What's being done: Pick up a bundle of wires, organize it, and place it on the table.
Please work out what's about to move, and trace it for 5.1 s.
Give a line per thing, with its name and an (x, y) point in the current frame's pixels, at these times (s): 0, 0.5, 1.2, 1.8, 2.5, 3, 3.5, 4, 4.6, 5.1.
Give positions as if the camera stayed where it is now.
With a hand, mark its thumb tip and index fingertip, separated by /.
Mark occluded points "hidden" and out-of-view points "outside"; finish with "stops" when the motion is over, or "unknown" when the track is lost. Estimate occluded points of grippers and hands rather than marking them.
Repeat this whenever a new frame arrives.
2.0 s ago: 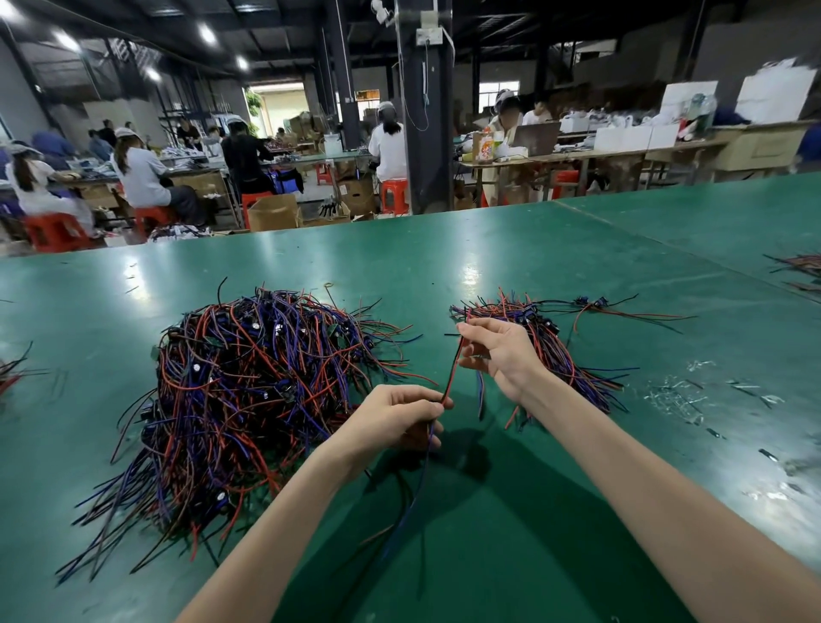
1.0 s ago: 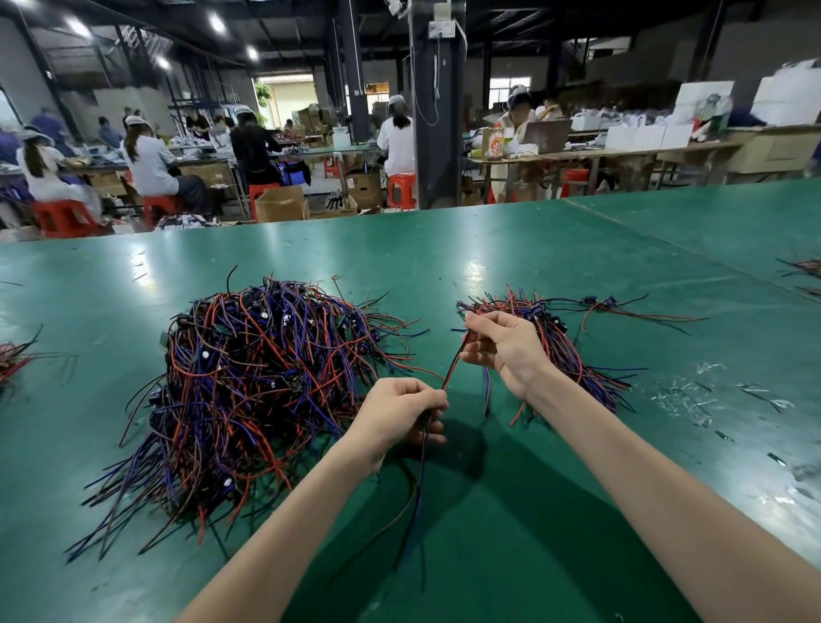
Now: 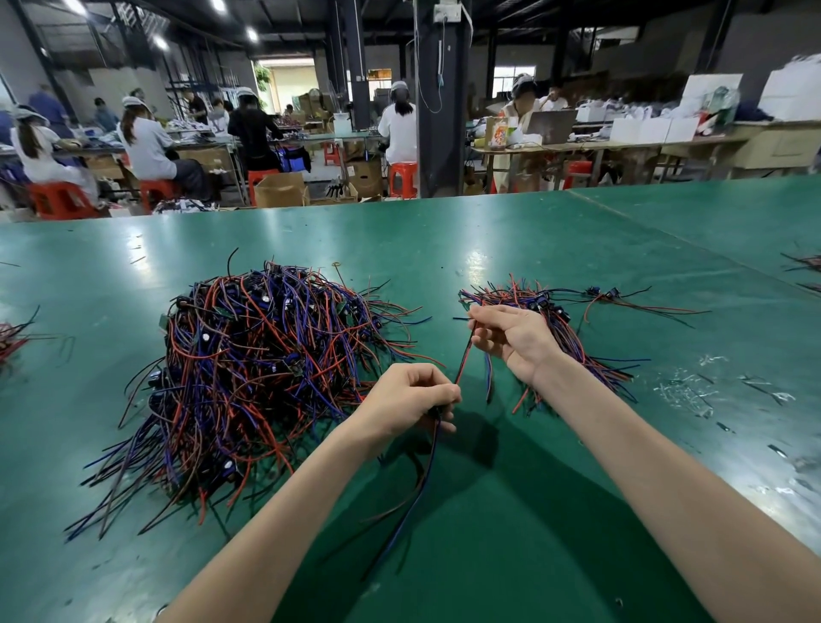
red, black and blue wire bundle with connector: (443, 409) (444, 412) (442, 411) (444, 413) (448, 415) (420, 354) (388, 342) (396, 344) (340, 317) (340, 317)
left hand: (458, 391)/(454, 401) (458, 395)/(452, 404) (459, 395)/(453, 404) (460, 399)/(454, 406) (465, 400)/(458, 410) (430, 340)/(432, 350) (390, 318)/(397, 331) (403, 329)/(403, 329) (349, 306)/(349, 310) (347, 305)/(348, 307)
right hand: (468, 311)/(472, 314) (470, 311)/(466, 319) (473, 313)/(464, 314) (473, 305)/(468, 310) (475, 304)/(472, 312) (454, 297)/(443, 317) (390, 363)/(392, 366) (395, 370)/(406, 372) (402, 422)/(394, 407) (413, 422)/(404, 405)

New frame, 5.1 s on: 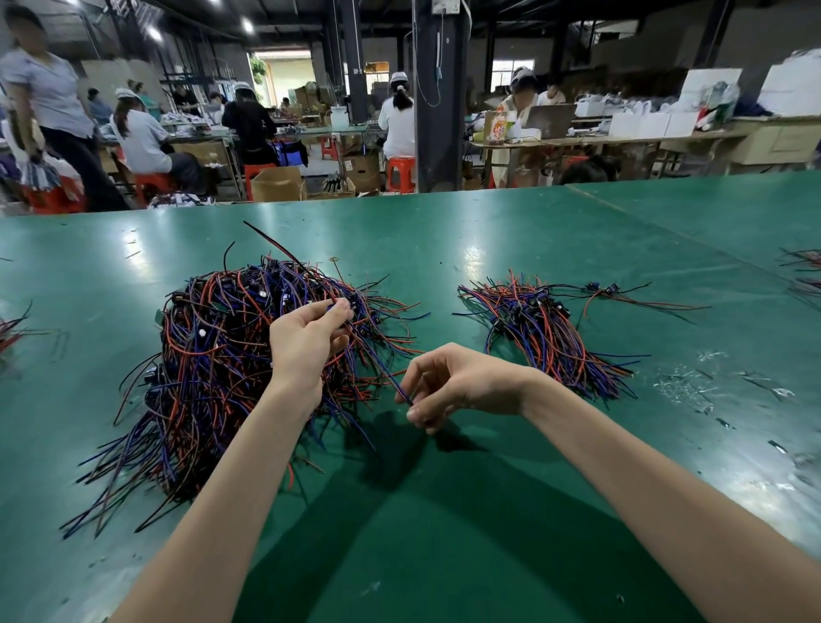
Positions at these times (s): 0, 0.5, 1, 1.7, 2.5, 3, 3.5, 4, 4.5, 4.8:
red, black and blue wire bundle with connector: (339, 313) (343, 314) (348, 314) (351, 316) (363, 320) (417, 295) (530, 299) hidden hidden hidden
left hand: (346, 301)/(346, 303) (348, 301)/(350, 305) (353, 302)/(352, 306) (355, 302)/(358, 309) (366, 304)/(372, 316) (390, 311)/(395, 310) (351, 301)/(357, 294) (272, 325)/(265, 315) (270, 297)/(259, 302) (297, 280)/(268, 268)
right hand: (412, 419)/(403, 402) (416, 422)/(409, 403) (416, 424)/(414, 404) (422, 424)/(418, 406) (405, 398)/(406, 399) (428, 319)/(426, 329) (526, 305)/(533, 303) (537, 324)/(530, 315) (461, 335)/(465, 335) (431, 353)/(432, 353)

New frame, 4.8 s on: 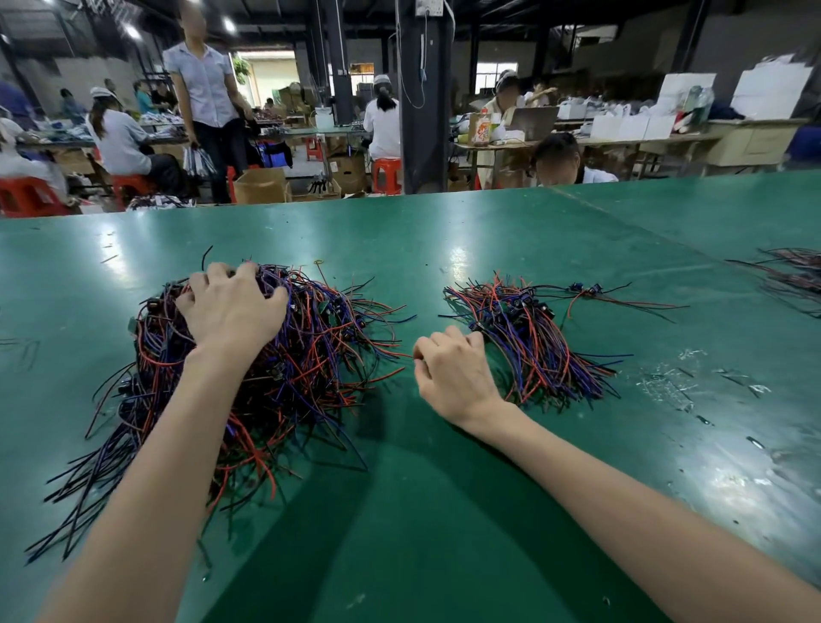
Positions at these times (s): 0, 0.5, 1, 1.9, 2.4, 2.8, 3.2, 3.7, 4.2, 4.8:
red, black and blue wire bundle with green connector: hidden hidden hidden hidden hidden hidden (374, 255) (419, 355) (407, 368) (405, 368)
left hand: (279, 284)/(249, 272) (250, 281)/(243, 300) (257, 283)/(255, 293) (268, 296)/(269, 296) (286, 299)/(267, 304) (257, 257)/(263, 257) (353, 271)/(370, 256) (403, 358)/(422, 365) (408, 364)/(417, 391) (403, 358)/(422, 384)
right hand: (417, 357)/(418, 356) (416, 363)/(414, 361) (414, 365)/(412, 365) (417, 364)/(414, 364) (417, 363)/(413, 365) (417, 363)/(413, 365) (432, 306)/(391, 338) (421, 355)/(397, 346) (413, 369)/(389, 365) (397, 353)/(401, 362)

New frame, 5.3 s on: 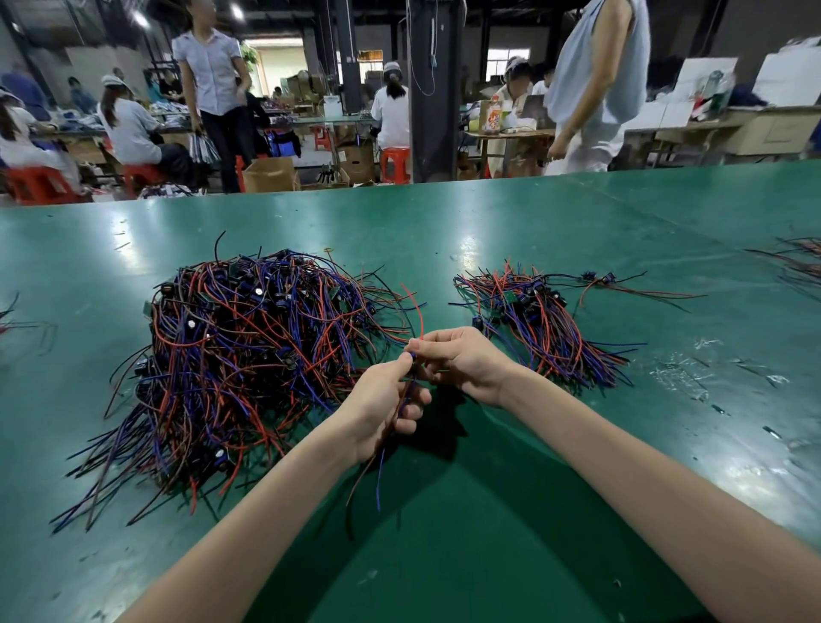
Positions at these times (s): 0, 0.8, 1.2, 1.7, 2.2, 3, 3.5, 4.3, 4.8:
red, black and blue wire bundle with green connector: (410, 361) (414, 360) (432, 374) (440, 377) (440, 377) (408, 347) (380, 326) (311, 290) (309, 292)
left hand: (409, 351)/(429, 371) (416, 343)/(433, 364) (436, 352)/(446, 388) (444, 354)/(454, 390) (444, 356)/(454, 392) (405, 322)/(427, 348) (375, 303)/(400, 317) (295, 268)/(327, 275) (294, 272)/(326, 280)
right hand: (405, 346)/(408, 355) (408, 346)/(412, 352) (444, 311)/(441, 313) (482, 274)/(473, 275) (491, 276)/(482, 276) (462, 277)/(459, 293) (380, 350)/(373, 358) (385, 412)/(377, 397) (392, 405)/(385, 395)

